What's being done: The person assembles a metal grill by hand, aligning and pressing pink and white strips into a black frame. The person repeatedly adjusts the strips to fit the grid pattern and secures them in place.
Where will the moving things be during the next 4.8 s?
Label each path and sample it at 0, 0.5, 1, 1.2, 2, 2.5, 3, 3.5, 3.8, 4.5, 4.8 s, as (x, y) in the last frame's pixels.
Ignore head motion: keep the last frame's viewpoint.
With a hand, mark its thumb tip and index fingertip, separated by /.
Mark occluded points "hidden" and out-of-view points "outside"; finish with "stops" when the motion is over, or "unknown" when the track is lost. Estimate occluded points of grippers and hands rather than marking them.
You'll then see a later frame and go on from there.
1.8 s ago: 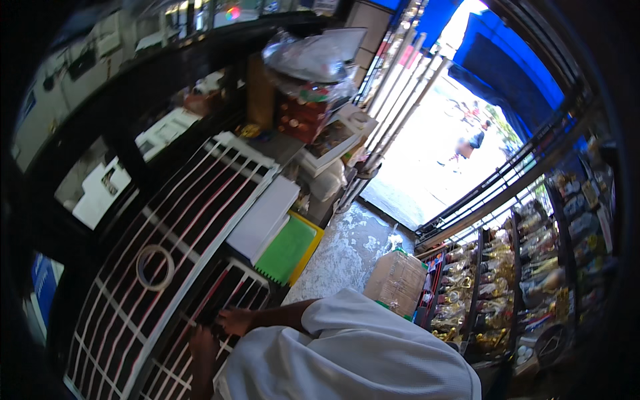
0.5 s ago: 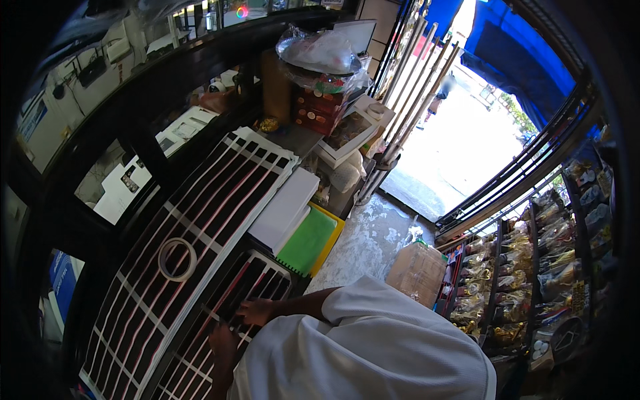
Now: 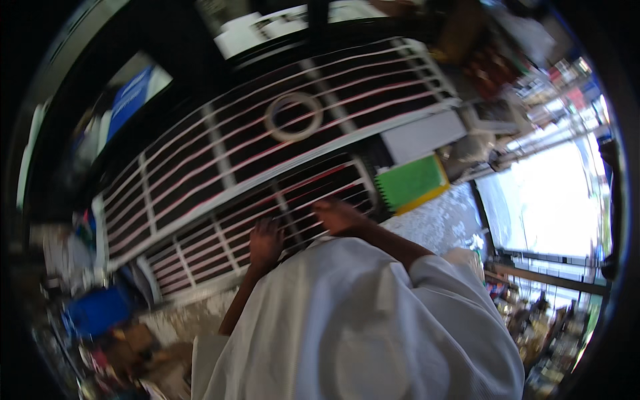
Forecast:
left hand: (282, 232)/(278, 221) (294, 237)/(289, 223) (284, 226)/(280, 216) (259, 231)/(251, 221) (231, 239)/(219, 230) (230, 237)/(221, 231) (230, 237)/(222, 231) (230, 239)/(222, 231) (230, 239)/(221, 230) (248, 242)/(229, 234) (246, 244)/(227, 238)
right hand: (323, 222)/(316, 215) (346, 213)/(340, 206) (357, 205)/(354, 195) (357, 197)/(356, 182) (349, 170)/(352, 165) (351, 166)/(354, 162) (356, 174)/(355, 165) (356, 169)/(353, 162) (355, 170)/(353, 160) (313, 202)/(311, 191) (313, 203)/(309, 194)

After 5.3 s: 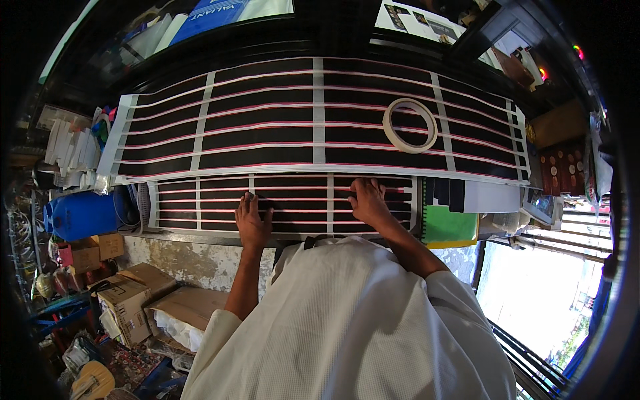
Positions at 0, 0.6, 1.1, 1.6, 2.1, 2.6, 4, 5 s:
left hand: (270, 210)/(255, 195) (270, 211)/(256, 196) (271, 211)/(257, 196) (271, 210)/(257, 196) (270, 210)/(256, 195) (312, 200)/(313, 189) (326, 198)/(327, 188) (323, 199)/(321, 193)

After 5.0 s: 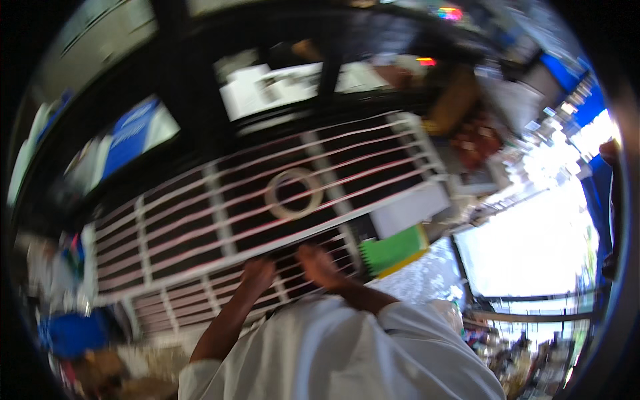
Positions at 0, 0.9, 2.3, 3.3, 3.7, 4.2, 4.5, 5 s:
black panel with pink and white strips: (245, 287) (260, 270) (240, 282) (241, 291) stops
left hand: (272, 274)/(269, 269) (268, 270)/(263, 264) (236, 285)/(229, 274) (272, 284)/(258, 270) (278, 275)/(269, 262) (269, 263)/(268, 252) (272, 255)/(272, 245) (266, 258)/(267, 247)
right hand: (304, 269)/(301, 259) (296, 264)/(291, 251) (311, 251)/(306, 243) (301, 269)/(294, 260) (289, 268)/(280, 257) (293, 270)/(288, 264) stops

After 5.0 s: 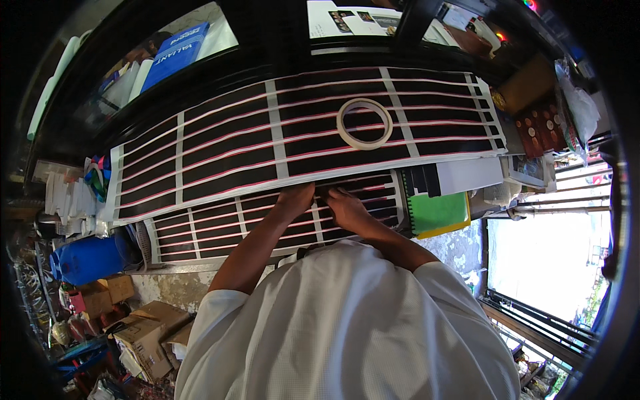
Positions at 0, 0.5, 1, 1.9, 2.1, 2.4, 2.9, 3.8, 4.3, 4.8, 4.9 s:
left hand: (307, 193)/(310, 182) (308, 193)/(311, 182) (310, 192)/(312, 188) (245, 205)/(237, 197) (245, 207)/(236, 197) (245, 208)/(237, 200) (247, 205)/(235, 201) (279, 214)/(266, 195) (284, 210)/(270, 193) (288, 210)/(276, 192) (291, 209)/(278, 191)
right hand: (334, 212)/(328, 203) (334, 210)/(327, 201) (334, 213)/(327, 204) (372, 173)/(372, 166) (370, 167)/(371, 154) (374, 182)/(372, 168) (368, 162)/(369, 148) (365, 182)/(366, 177) (349, 195)/(344, 182) stops

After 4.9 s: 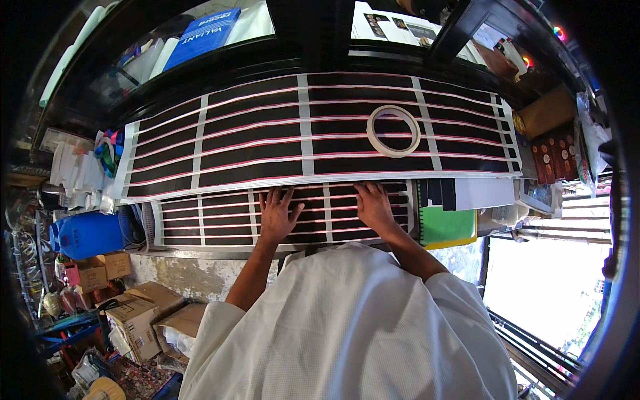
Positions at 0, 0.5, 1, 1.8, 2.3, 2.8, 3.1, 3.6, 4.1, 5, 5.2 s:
black panel with pink and white strips: (288, 215) (288, 216) (288, 216) (287, 217) (288, 216) (287, 217) (287, 215) (287, 214) (289, 212) (288, 214) (308, 200)
left hand: (303, 206)/(292, 186) (327, 208)/(316, 186) (330, 204)/(324, 185) (318, 188)/(316, 178) (319, 187)/(317, 174) (318, 188)/(316, 177) (314, 189)/(315, 181) (323, 181)/(331, 167) (330, 175)/(340, 157) (325, 171)/(334, 158) (312, 175)/(322, 162)
right hand: (359, 197)/(356, 185) (343, 202)/(340, 187) (338, 203)/(334, 183) (342, 204)/(336, 189) (343, 204)/(334, 189) (342, 205)/(336, 191) (343, 204)/(336, 187) (347, 204)/(338, 190) (343, 202)/(333, 185) (335, 203)/(333, 193) (328, 201)/(328, 195)

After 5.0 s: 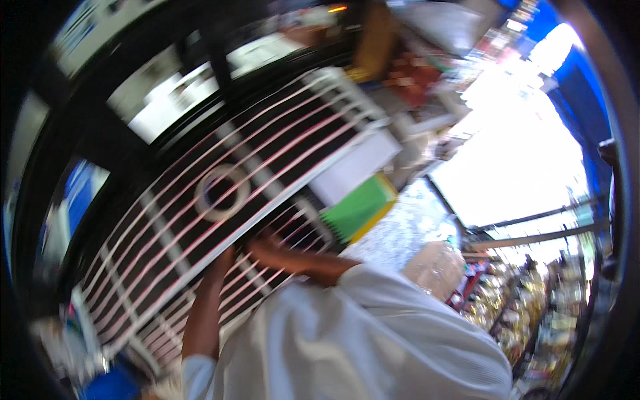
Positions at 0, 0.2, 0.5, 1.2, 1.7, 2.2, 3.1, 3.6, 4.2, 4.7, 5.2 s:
black panel with pink and white strips: (228, 290) (239, 268) (236, 268) (239, 268) (223, 283) stops
left hand: (231, 239)/(230, 223) (228, 245)/(228, 230) (226, 248)/(226, 235) (218, 326)/(202, 317) (233, 322)/(214, 315) (238, 321)/(219, 313) (240, 322)/(223, 312) stops
right hand: (260, 255)/(254, 249) (254, 257)/(251, 253) (253, 255)/(246, 248) (330, 258)/(331, 245) (338, 252)/(339, 241) (333, 242)/(331, 239) (293, 257)/(288, 256) (283, 270)/(279, 270) (280, 273)/(279, 276) (280, 271)/(278, 276) (297, 255)/(292, 251)

